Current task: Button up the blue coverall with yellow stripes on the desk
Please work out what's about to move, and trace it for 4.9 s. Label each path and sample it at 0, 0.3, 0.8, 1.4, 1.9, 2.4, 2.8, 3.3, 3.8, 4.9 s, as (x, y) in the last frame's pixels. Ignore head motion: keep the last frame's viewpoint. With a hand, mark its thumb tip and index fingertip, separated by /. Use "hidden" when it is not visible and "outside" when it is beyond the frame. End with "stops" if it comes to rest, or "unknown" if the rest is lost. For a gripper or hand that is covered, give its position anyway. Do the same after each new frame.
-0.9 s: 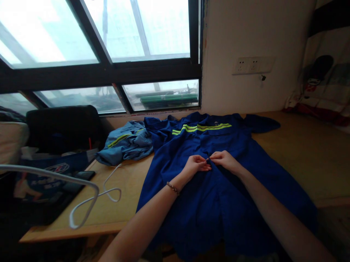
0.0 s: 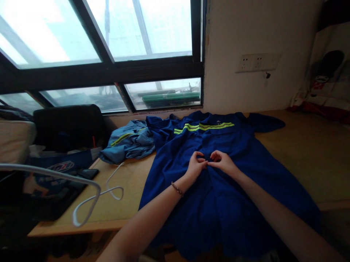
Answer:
dark blue coverall with yellow stripes: (214, 171) (215, 172) (215, 173) (215, 174) (215, 175) (215, 169) (217, 157) (220, 159) (217, 159) (216, 158)
left hand: (209, 162)/(203, 156) (209, 162)/(202, 154) (208, 163)/(201, 154) (211, 163)/(207, 157) (208, 162)/(206, 160) (206, 156)/(204, 155) (206, 148)/(204, 146) (213, 167)/(214, 163) (214, 175)/(213, 170) (215, 164)/(213, 164)
right hand: (208, 163)/(211, 158) (209, 165)/(207, 158) (211, 166)/(207, 157) (212, 164)/(208, 158) (212, 165)/(207, 160) (210, 184)/(212, 182) (218, 169)/(216, 169) (224, 160)/(222, 159) (223, 162)/(218, 162) (217, 165)/(216, 164)

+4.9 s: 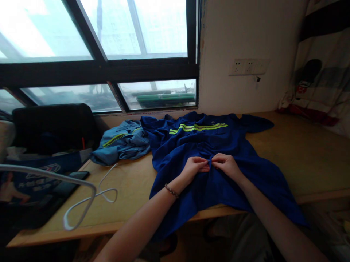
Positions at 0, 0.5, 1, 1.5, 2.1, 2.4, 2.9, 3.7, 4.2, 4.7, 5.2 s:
left hand: (210, 163)/(208, 163) (208, 163)/(203, 160) (209, 164)/(201, 158) (208, 163)/(201, 157) (206, 161)/(203, 157) (206, 162)/(204, 158) (207, 164)/(205, 159) (227, 204)/(223, 183) (196, 204)/(213, 196) (221, 210)/(223, 200) (212, 186)/(211, 184)
right hand: (212, 164)/(211, 163) (209, 167)/(210, 163) (208, 168)/(206, 159) (207, 170)/(204, 157) (204, 187)/(204, 184) (205, 198)/(204, 194) (208, 190)/(212, 193) (240, 162)/(238, 159) (238, 163)/(236, 161) (237, 164)/(233, 163) (214, 171)/(210, 172)

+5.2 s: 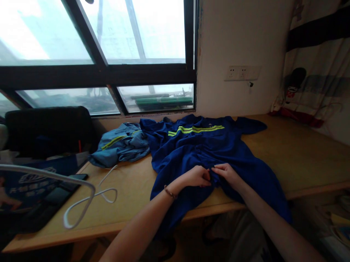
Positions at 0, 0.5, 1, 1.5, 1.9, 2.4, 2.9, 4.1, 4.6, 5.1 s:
dark blue coverall with yellow stripes: (208, 156) (204, 148) (205, 149) (205, 148) (205, 148) (205, 148) (204, 148) (205, 148) (210, 170) (210, 185)
left hand: (210, 184)/(209, 182) (195, 160)/(195, 159) (198, 161)/(197, 160) (201, 156)/(197, 157) (197, 158)/(194, 157) (198, 155)/(194, 156) (195, 160)/(192, 155) (205, 182)/(201, 162) (139, 241)/(158, 225) unknown
right hand: (212, 169)/(208, 170) (200, 156)/(200, 161) (202, 156)/(204, 161) (200, 156)/(201, 158) (197, 161)/(200, 161) (197, 160)/(201, 160) (199, 155)/(200, 158) (217, 184)/(213, 169) unknown

